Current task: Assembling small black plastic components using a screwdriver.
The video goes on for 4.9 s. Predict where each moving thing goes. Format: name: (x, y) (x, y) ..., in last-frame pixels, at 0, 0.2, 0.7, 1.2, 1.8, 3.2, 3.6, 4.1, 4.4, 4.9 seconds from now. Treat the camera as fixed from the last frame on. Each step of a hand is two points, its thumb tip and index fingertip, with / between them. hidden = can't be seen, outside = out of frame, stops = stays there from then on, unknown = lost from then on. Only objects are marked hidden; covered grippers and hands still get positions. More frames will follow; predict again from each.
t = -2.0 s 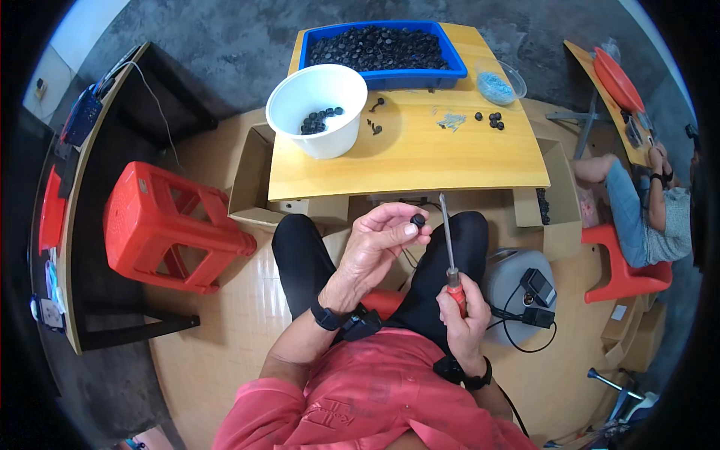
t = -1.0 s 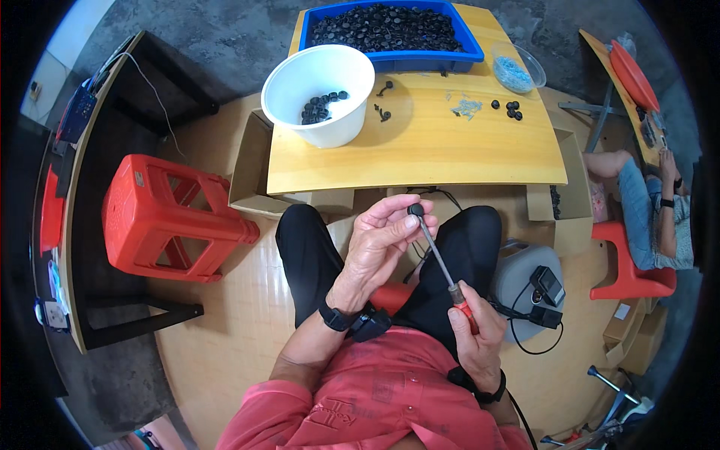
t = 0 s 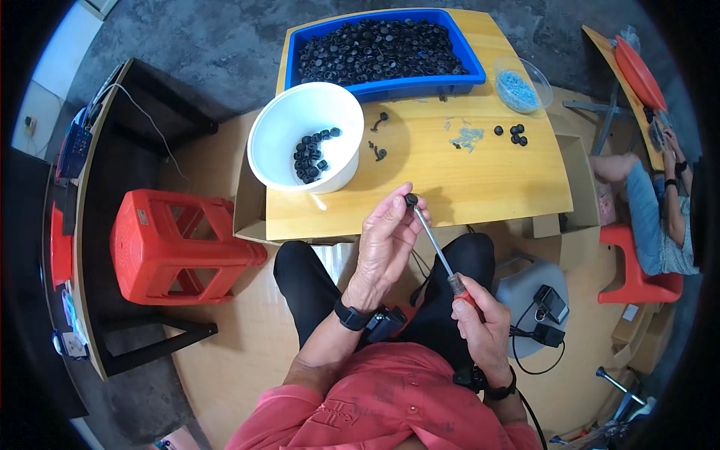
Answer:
red-handled screwdriver: (447, 267) (447, 265) (448, 261) (441, 252) (443, 247) (444, 241) (443, 235) (431, 245) (439, 244) (435, 238)
small black plastic cap: (411, 199) (410, 196) (412, 197) (406, 192) (404, 185) (408, 187) (400, 181) (397, 181) (401, 182) (404, 179)
left hand: (397, 202)/(408, 186) (398, 199)/(409, 185) (407, 204)/(414, 185) (404, 197)/(402, 180) (400, 189)/(399, 175) (410, 195)/(401, 174) (393, 185)/(399, 171) (391, 184)/(396, 171) (397, 187)/(401, 172) (400, 184)/(403, 171)
right hand: (456, 305)/(459, 283) (457, 303)/(461, 281) (461, 298)/(461, 274) (458, 284)/(449, 270) (459, 275)/(450, 261) (457, 264)/(445, 257) (447, 279)/(452, 255) (439, 287)/(445, 257) (447, 287)/(450, 258) (445, 279)/(449, 251)

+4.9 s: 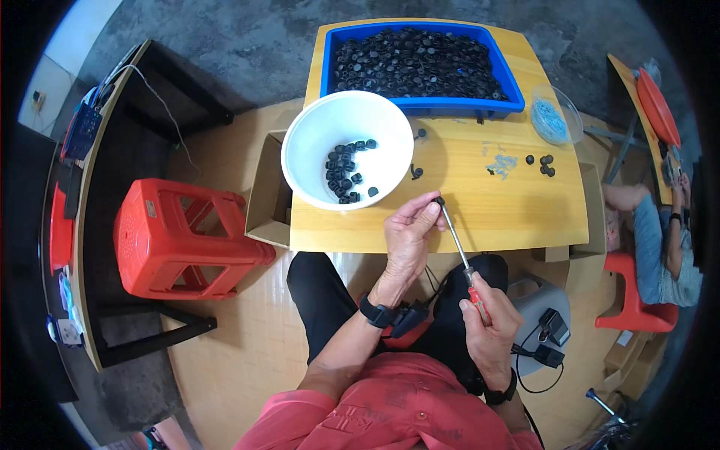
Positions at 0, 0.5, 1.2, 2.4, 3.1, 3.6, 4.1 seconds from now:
red-handled screwdriver: (466, 264) (452, 254) (451, 252) (462, 253) (463, 217) (477, 177) (479, 179)
small black plastic cap: (439, 201) (428, 192) (427, 182) (433, 188) (438, 193) (441, 196) (452, 234)
left hand: (435, 206)/(438, 193) (421, 197)/(427, 185) (423, 186)/(425, 177) (426, 190)/(430, 182) (439, 195)/(442, 196) (433, 192)/(438, 186) (445, 225)/(445, 229)
right hand: (470, 304)/(478, 278) (452, 298)/(465, 272) (459, 281)/(458, 255) (468, 290)/(476, 267) (457, 258)/(469, 234) (480, 206)/(486, 184) (464, 234)/(461, 227)

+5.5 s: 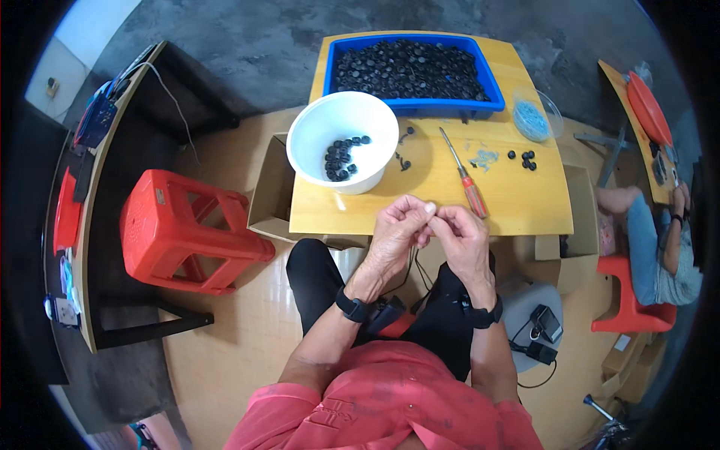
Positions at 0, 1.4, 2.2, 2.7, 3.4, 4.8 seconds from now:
small black plastic cap: hidden (416, 194) (428, 199) (429, 201) (429, 203) (435, 194)
left hand: (428, 205)/(426, 212) (408, 184)/(409, 190) (423, 193)/(423, 200) (422, 191)/(423, 201) (422, 190)/(425, 196) (432, 200)/(432, 191)
right hand: (436, 218)/(439, 217) (422, 197)/(419, 189) (434, 193)/(432, 197) (435, 202)/(436, 195) (430, 204)/(435, 201) (443, 192)/(438, 189)

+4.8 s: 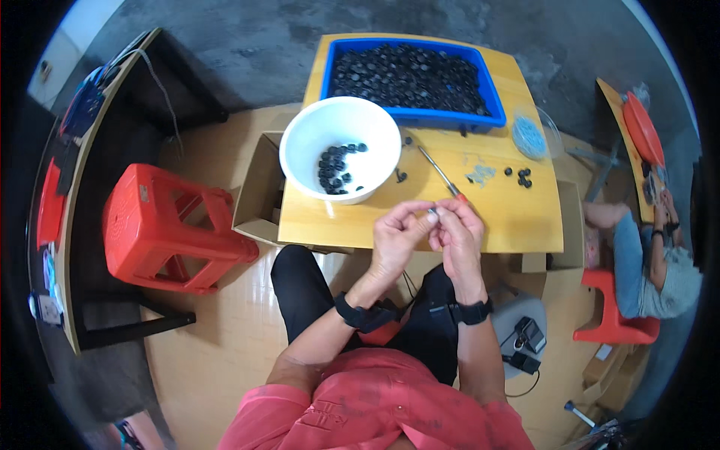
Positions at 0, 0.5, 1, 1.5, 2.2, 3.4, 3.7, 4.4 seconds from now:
small black plastic cap: (433, 210) (399, 203) hidden hidden hidden hidden hidden hidden
small black plastic cap: hidden hidden hidden hidden hidden (409, 193) (419, 195) (444, 197)
left hand: (430, 216)/(430, 207) (394, 203)/(398, 203) (402, 209)/(403, 208) (402, 211)/(403, 212) (404, 211)/(403, 212) (398, 210)/(398, 211) stops
right hand: (441, 209)/(436, 205) (410, 196)/(411, 193) (368, 146)/(363, 138) (375, 152)/(364, 152) (371, 153)/(365, 154) (408, 207)/(412, 191) (425, 206)/(414, 192) (460, 198)/(434, 195)

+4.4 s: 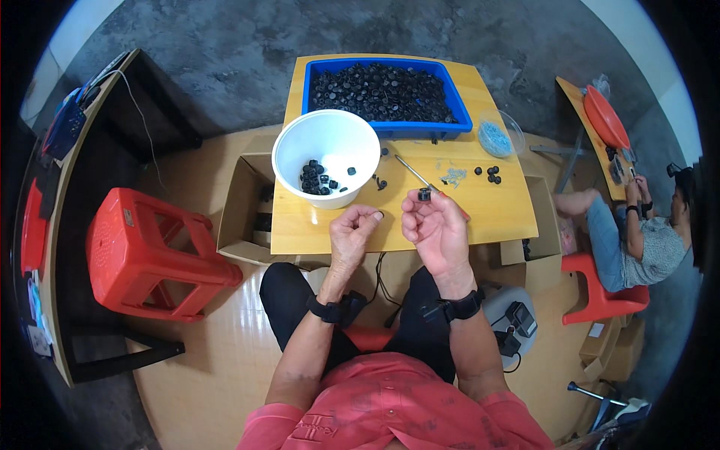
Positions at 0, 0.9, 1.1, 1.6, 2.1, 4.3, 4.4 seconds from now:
small black plastic cap: (424, 195) (422, 208) (421, 209) (423, 212) (431, 219) (428, 202) (418, 193)
right hand: (439, 194)/(415, 194) (433, 215)/(416, 201) (430, 216)/(415, 201) (431, 218)/(414, 205) (441, 211)/(419, 210) (424, 218)/(414, 194) (414, 207)/(406, 184)

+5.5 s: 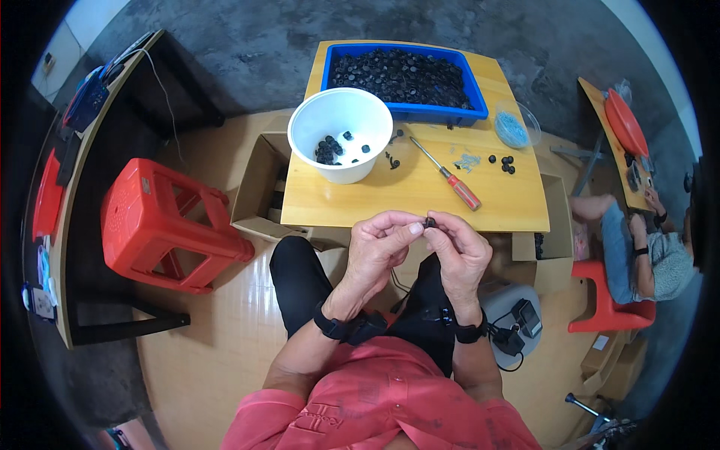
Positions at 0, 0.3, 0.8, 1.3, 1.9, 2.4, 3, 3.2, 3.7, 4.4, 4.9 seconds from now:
small black plastic cap: hidden hidden hidden hidden (394, 252) (405, 243) (418, 232) (422, 236) (422, 243) (417, 241) (423, 240)
small black plastic cap: (430, 223) (437, 233) (441, 238) (438, 241) (444, 239) (443, 236) (449, 236) (449, 238) (441, 244) (438, 236) (441, 238)
left hand: (416, 226)/(418, 222) (426, 234)/(426, 230) (437, 242)/(434, 236) (427, 238)/(430, 234) (404, 242)/(408, 229) (408, 227)/(410, 219) (419, 235)/(423, 223) (427, 242)/(429, 227) (432, 248)/(436, 237) (434, 244)/(433, 236) (438, 244)/(435, 232)
right hand: (428, 231)/(433, 217) (437, 243)/(439, 229) (442, 246)/(440, 235) (442, 247)/(435, 236) (453, 241)/(437, 235) (450, 241)/(441, 231) (453, 243)/(446, 232) (458, 241)/(446, 234) (452, 240)/(439, 246) (446, 242)/(441, 231) (452, 238)/(444, 231)

